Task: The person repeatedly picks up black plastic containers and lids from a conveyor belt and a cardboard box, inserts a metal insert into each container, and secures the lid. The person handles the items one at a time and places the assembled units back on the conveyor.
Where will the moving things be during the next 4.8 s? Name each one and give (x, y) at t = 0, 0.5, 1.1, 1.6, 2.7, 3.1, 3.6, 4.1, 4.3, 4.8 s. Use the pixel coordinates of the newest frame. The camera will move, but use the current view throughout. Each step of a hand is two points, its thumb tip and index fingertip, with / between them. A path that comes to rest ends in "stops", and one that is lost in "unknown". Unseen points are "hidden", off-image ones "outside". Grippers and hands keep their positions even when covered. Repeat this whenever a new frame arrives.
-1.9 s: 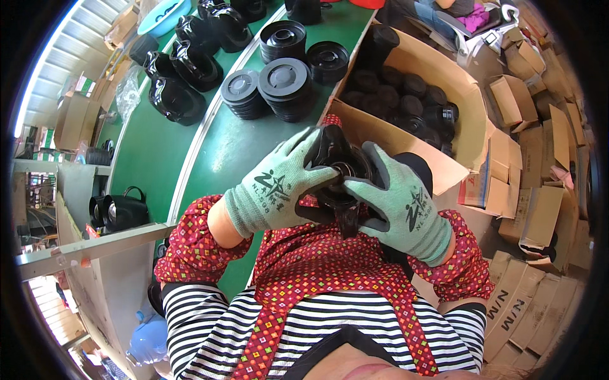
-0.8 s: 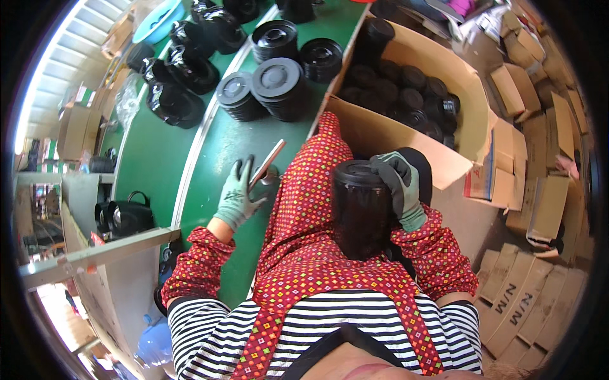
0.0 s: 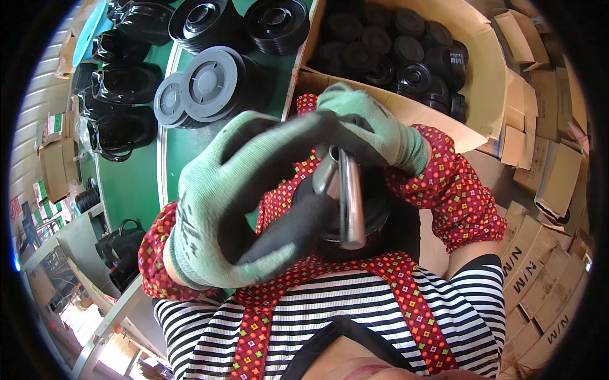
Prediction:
black plastic thermos jug: (354, 217) (328, 202) (352, 224) (347, 236) (345, 210) (267, 197) (117, 168) (107, 141) stops
metal T-handle socket wrench: (344, 190) (343, 181) (343, 164) (327, 179) (244, 166) (231, 183) stops
black plastic thermos jug: (125, 247) (125, 247) (125, 247) (125, 247) (125, 247) (125, 247) (125, 247) (125, 247) (124, 252) (110, 230)
left hand: (314, 225)/(325, 133) (431, 216)/(428, 187) (260, 268)/(291, 265) (317, 217)/(309, 147) (245, 185)/(229, 169) (278, 269)/(227, 220) (120, 176)/(126, 179) (112, 148)/(101, 174) (121, 210)/(112, 242) (134, 220)/(124, 221)
right hand: (323, 143)/(308, 128) (311, 176)/(299, 176) (351, 207)/(344, 163) (335, 211)/(331, 164) (365, 205)/(372, 166) (333, 128)/(305, 125) (278, 191)/(262, 172) (279, 191)/(264, 178) (279, 194)/(260, 180) (234, 202)/(217, 160)

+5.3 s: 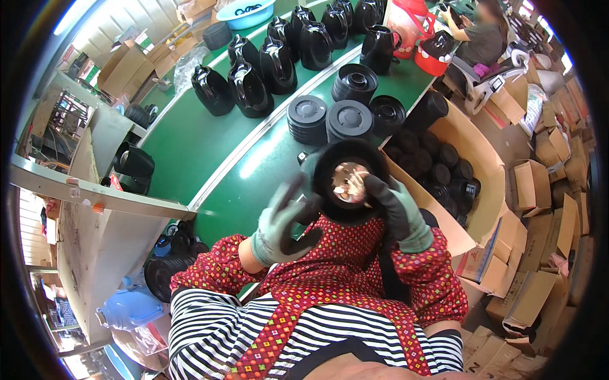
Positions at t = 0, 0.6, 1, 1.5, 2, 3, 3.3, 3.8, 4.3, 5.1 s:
black plastic thermos jug: (348, 182) (319, 225) (292, 209) (321, 207) (349, 215) (356, 220) (356, 211) (361, 215) (368, 220) (373, 252)
round black plastic base lid: (349, 119) (349, 119) (347, 120) (368, 191) (408, 218) (410, 225) (409, 214) (424, 231) (423, 235) hidden
left hand: (313, 217)/(307, 186) (310, 225)/(330, 207) (289, 215)/(294, 187) (326, 239)/(332, 202) (326, 220)/(327, 194) (352, 230)/(368, 199) (350, 217)/(363, 190) (338, 219)/(352, 192) (335, 218)/(328, 178) (335, 223)/(358, 197)
right hand: (370, 179)/(356, 174) (337, 212)/(315, 194) (335, 140)/(339, 104) (359, 220)/(372, 159) (402, 230)/(409, 181) (377, 263)/(412, 185) (382, 252)/(407, 178) (392, 258)/(424, 197) (439, 217)/(414, 186) (450, 206)/(390, 190)

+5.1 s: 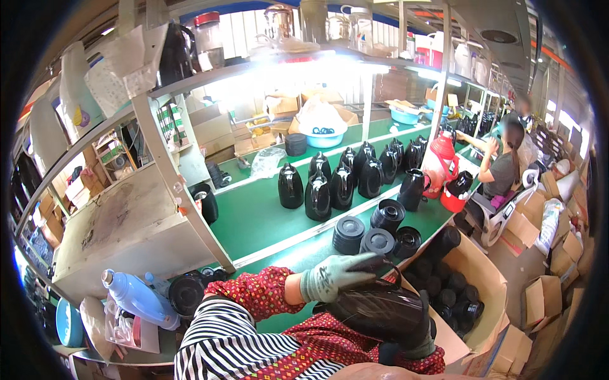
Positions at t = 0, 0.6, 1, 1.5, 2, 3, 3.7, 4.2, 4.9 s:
metal T-handle socket wrench: (350, 272) (350, 272) (350, 272) (350, 272) (350, 272) (350, 272) (350, 272) (333, 283) (421, 268)
black plastic thermos jug: (376, 309) (384, 290) (354, 309) (362, 305) (364, 300) (389, 311) (396, 316) (376, 340) (393, 316)
round black plastic base lid: hidden hidden (401, 320) (404, 316) hidden hidden hidden (386, 318) (397, 313)
left hand: (354, 290)/(373, 273) (365, 271)/(381, 256) (347, 305)/(365, 287) (363, 317)/(385, 295) (359, 284)/(369, 268) (365, 321)/(387, 307) (375, 341)/(389, 289) (315, 294)/(328, 272) (406, 277)/(419, 263)
right hand: (436, 289)/(395, 280) (423, 298)/(410, 282) (382, 333)/(400, 293) (381, 327)/(400, 300) (358, 322)/(377, 279) (379, 328)/(391, 310) (432, 304)/(418, 302) (383, 322)/(391, 309) (398, 289)/(394, 281)

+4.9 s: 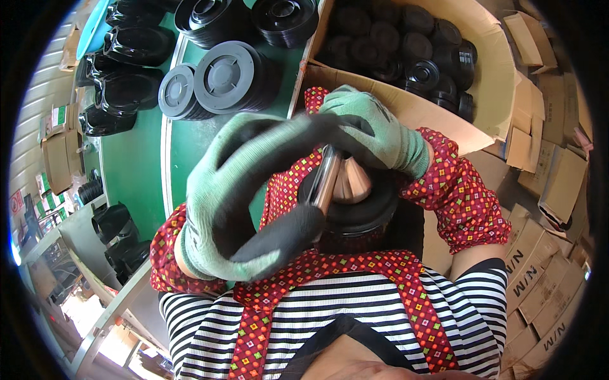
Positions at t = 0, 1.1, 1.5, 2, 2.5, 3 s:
metal T-handle socket wrench: (338, 180) (337, 166) (336, 163) (354, 166) (375, 160) (344, 175)
black plastic thermos jug: (350, 217) (357, 235) (332, 217) (353, 209) (352, 193) (329, 179)
round black plastic base lid: (354, 201) (362, 217) (323, 203) (353, 191) (357, 171) (324, 177)
left hand: (310, 217)/(325, 117) (360, 178)/(349, 109) (317, 151)/(338, 121) (338, 174)/(340, 146) (363, 184)/(375, 137) (428, 210)/(440, 170)
right hand: (329, 146)/(309, 130) (332, 168)/(320, 143) (341, 182)/(355, 150) (366, 153)/(350, 133) (308, 139)/(288, 138) (308, 179)/(292, 172)

